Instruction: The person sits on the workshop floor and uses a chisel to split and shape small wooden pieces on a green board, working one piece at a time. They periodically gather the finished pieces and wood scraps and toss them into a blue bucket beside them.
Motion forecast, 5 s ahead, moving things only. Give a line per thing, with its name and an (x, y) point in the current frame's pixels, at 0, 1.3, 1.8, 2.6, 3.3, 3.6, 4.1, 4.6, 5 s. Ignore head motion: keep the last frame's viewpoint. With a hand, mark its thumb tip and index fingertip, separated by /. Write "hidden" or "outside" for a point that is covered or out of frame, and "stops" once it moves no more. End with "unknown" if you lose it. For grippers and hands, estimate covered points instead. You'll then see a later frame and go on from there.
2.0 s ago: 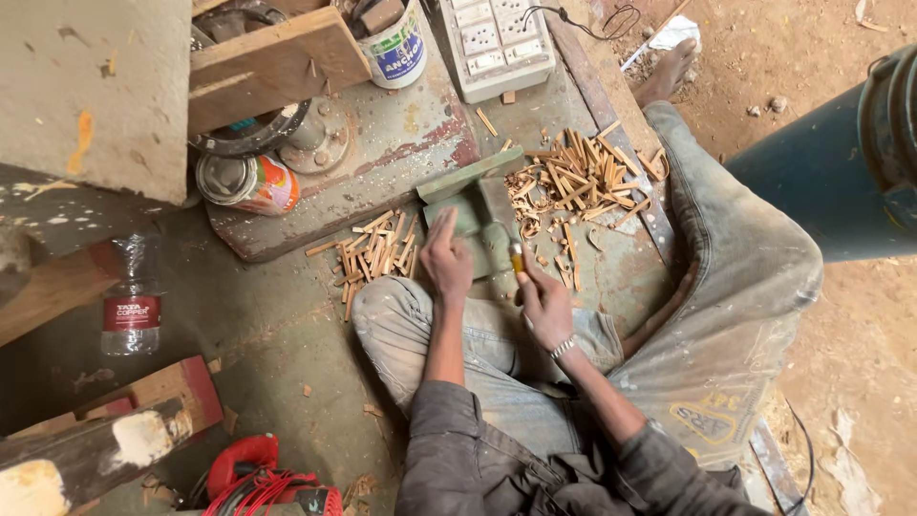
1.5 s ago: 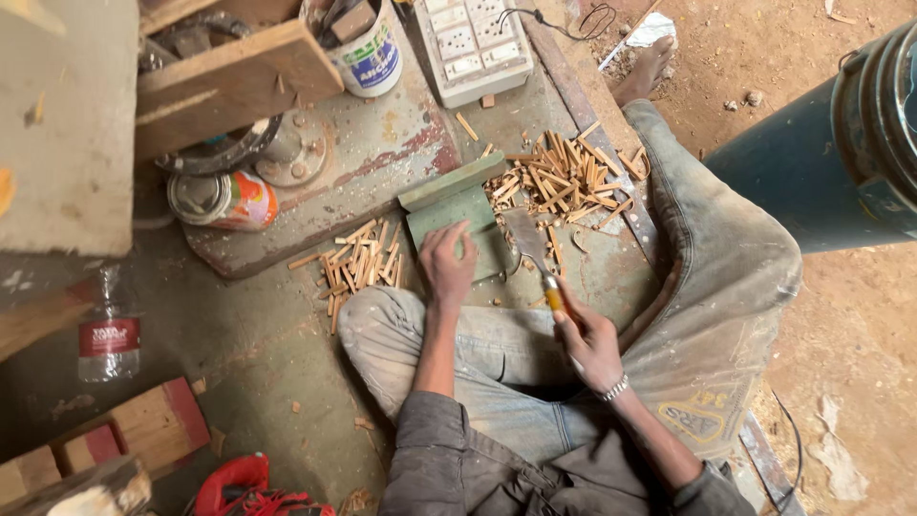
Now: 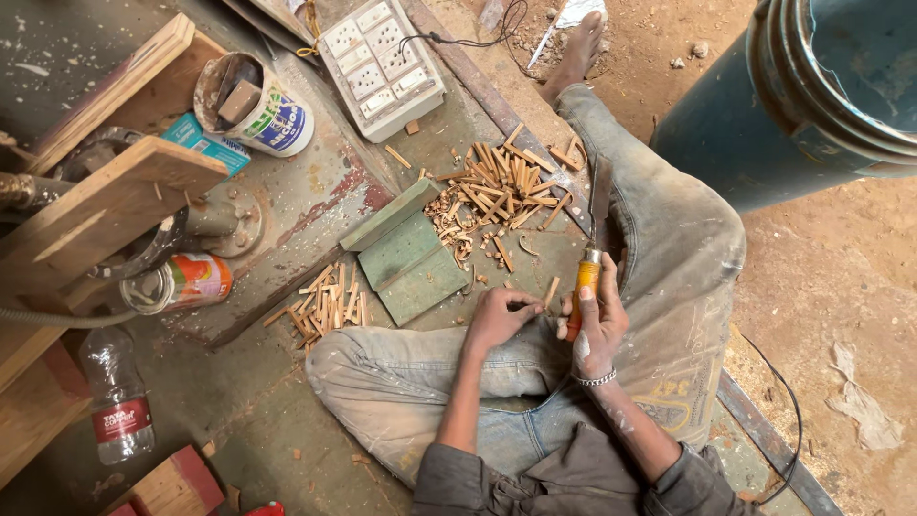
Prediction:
chisel with yellow handle: (593, 247) (593, 248) (594, 255) (600, 248) (593, 241) (568, 248) (482, 292) stops
small wooden stick: hidden hidden hidden hidden (417, 249) (408, 236) (394, 237) stops
left hand: (539, 309)/(540, 302) (550, 306)/(550, 305) (562, 163)/(567, 149) (535, 253)/(529, 218) (418, 250)/(414, 240) (413, 230)/(407, 223) (431, 267)/(426, 255) (450, 274)/(439, 260) (454, 272)/(439, 256)
right hand: (586, 287)/(607, 253) (585, 286)/(606, 256) (582, 292)/(603, 265) (593, 284)/(608, 256) (586, 280)/(606, 245) (568, 294)/(587, 254) (508, 336)/(498, 299) (493, 331)/(484, 292) (496, 328)/(486, 290)

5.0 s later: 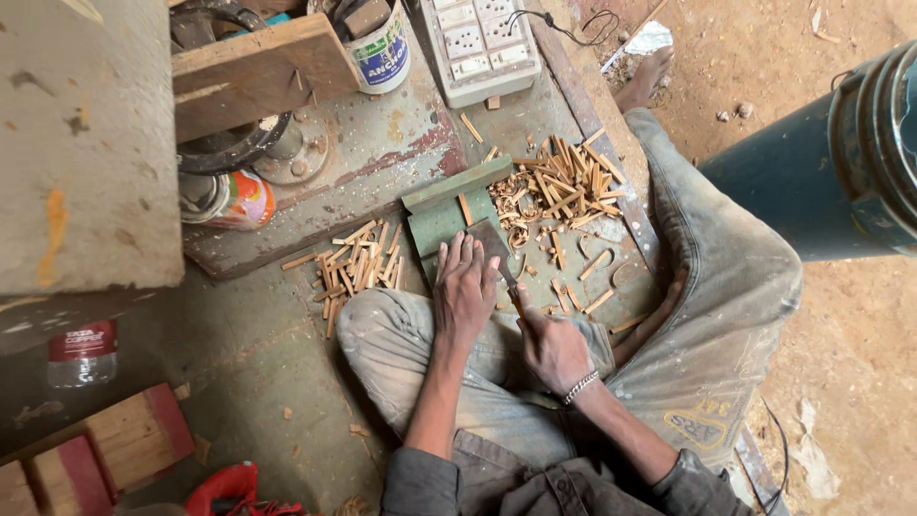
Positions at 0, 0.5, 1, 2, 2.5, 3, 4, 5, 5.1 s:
chisel with yellow handle: (510, 284) (499, 257) (491, 237) (513, 276) (505, 279) (484, 251) (504, 275) (540, 260) (539, 256)
left hand: (495, 258)/(478, 240) (487, 230)/(465, 210) (463, 206)/(461, 190) (455, 244)/(458, 228) (472, 272)/(479, 247) (456, 245)/(466, 220) (470, 275)/(480, 240) (466, 194)/(469, 184) (464, 193)/(467, 189)
right hand: (521, 323)/(519, 284) (503, 292)/(503, 254) (503, 273)/(506, 243) (531, 316)/(527, 283) (519, 319)/(513, 288) (495, 292)/(493, 260) (516, 313)/(510, 277) (548, 301)/(554, 269) (548, 297)/(550, 276)

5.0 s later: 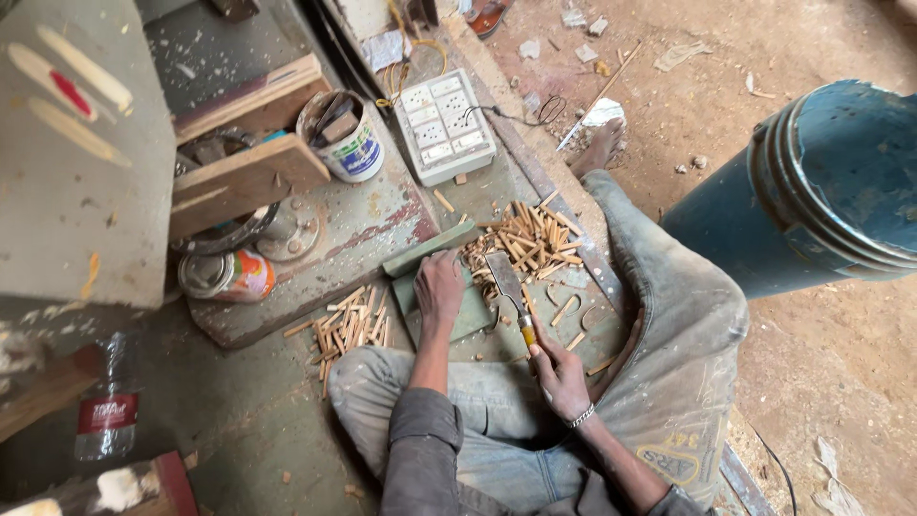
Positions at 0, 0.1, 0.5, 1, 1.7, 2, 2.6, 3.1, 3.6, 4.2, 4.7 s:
chisel with yellow handle: (521, 312) (522, 309) (516, 308) (523, 314) (521, 315) (506, 322) (470, 337) (462, 316) (510, 308) (508, 315) (494, 323)
left hand: (450, 258)/(453, 250) (448, 258)/(452, 254) (441, 278)/(440, 272) (432, 275)/(429, 276) (430, 280)/(427, 284) (431, 272)/(429, 283) (457, 318)/(440, 305) (456, 294)/(436, 282) (444, 282)/(441, 280) (418, 290)/(421, 289) (424, 282)/(425, 282)
right hand: (533, 351)/(536, 320) (534, 348)/(535, 327) (523, 342)/(529, 313) (535, 351)/(536, 346) (533, 352)/(535, 318) (525, 363)/(524, 327) (489, 382)/(479, 345) (476, 349)/(468, 316) (523, 351)/(525, 318) (520, 353)/(520, 320) (511, 364)/(509, 332)

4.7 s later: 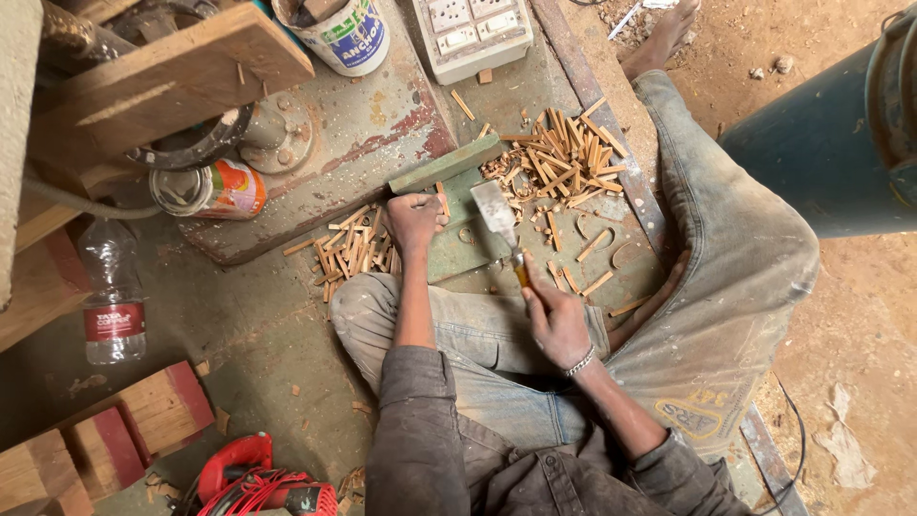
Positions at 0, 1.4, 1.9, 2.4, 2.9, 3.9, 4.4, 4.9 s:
chisel with yellow handle: (513, 248) (484, 243) (495, 269) (494, 263) (490, 245) (514, 247) (494, 268) (492, 265)
left hand: (438, 195)/(439, 195) (472, 225)/(460, 202) (479, 253)/(469, 231) (486, 251)/(473, 228) (479, 225)/(470, 207) (444, 195)/(439, 199) (453, 220)/(456, 217) (485, 250)/(471, 229)
right hand: (528, 293)/(528, 259) (497, 282)/(492, 244) (512, 313)/(509, 284) (513, 311)/(502, 268) (502, 287)/(495, 247) (528, 286)/(530, 251) (509, 308)/(505, 273) (511, 315)/(502, 273)

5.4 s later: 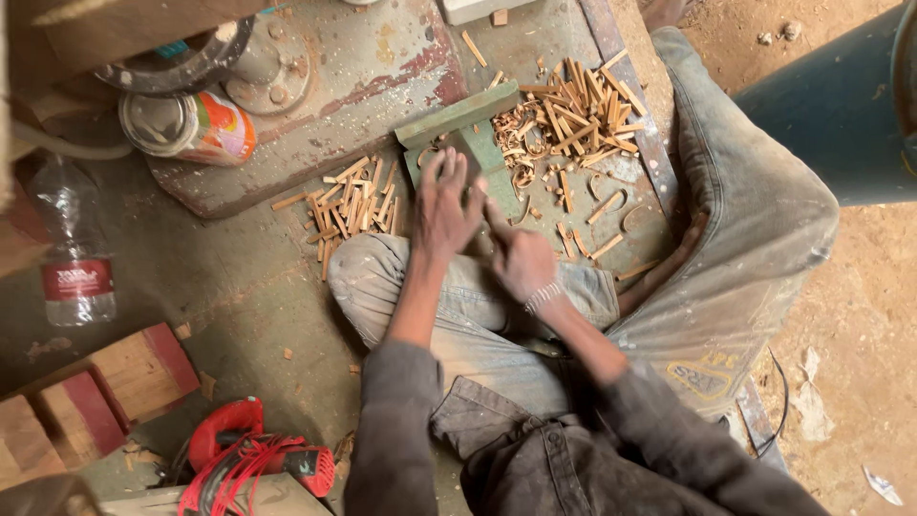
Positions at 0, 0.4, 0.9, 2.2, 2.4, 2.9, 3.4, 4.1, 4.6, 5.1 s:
chisel with yellow handle: (484, 193) (491, 214) (493, 218) (533, 205) (531, 209) (509, 228) (557, 194) (529, 211) (532, 204) (522, 217)
small wooden stick: (451, 146) (451, 146) (451, 146) (435, 158) (437, 156) (453, 149) (454, 140) (326, 192) (443, 160) (449, 153)
left hand: (480, 183)/(463, 159) (475, 196)/(465, 169) (486, 204)/(469, 178) (428, 161)/(430, 153) (431, 150)/(428, 145) (453, 191)/(455, 176) (459, 146)/(446, 130) (323, 203)/(316, 192) (440, 158)/(433, 150) (444, 141)/(439, 140)
right hand: (500, 254)/(494, 213) (506, 260)/(504, 222) (505, 266)/(502, 229) (547, 246)/(548, 210) (541, 245)/(545, 207) (527, 269)/(523, 231) (565, 239)/(574, 201) (538, 250)/(547, 213) (541, 250)/(547, 212) (533, 260)/(536, 219)

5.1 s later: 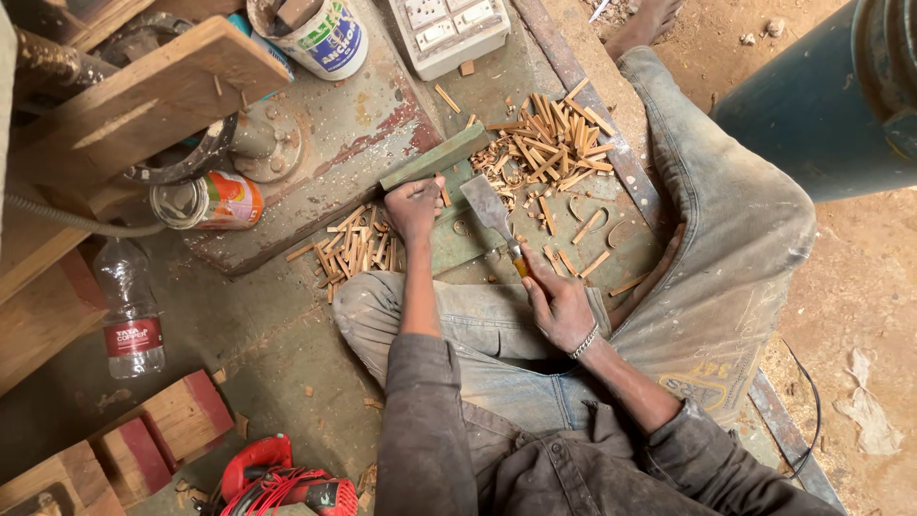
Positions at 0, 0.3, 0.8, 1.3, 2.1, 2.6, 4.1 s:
chisel with yellow handle: (512, 244) (497, 260) (502, 264) (547, 232) (511, 251) (498, 258) (476, 226)
left hand: (440, 180)/(435, 179) (454, 224)/(451, 213) (451, 224)/(449, 214) (454, 188)/(453, 178) (447, 186)/(443, 188) (442, 197)/(442, 193) (461, 203)/(455, 190)
right hand: (527, 283)/(525, 244) (518, 300)/(511, 263) (526, 303)/(518, 265) (555, 277)/(564, 241) (529, 289)/(527, 255) (519, 297)/(514, 262) (489, 262)/(485, 230)

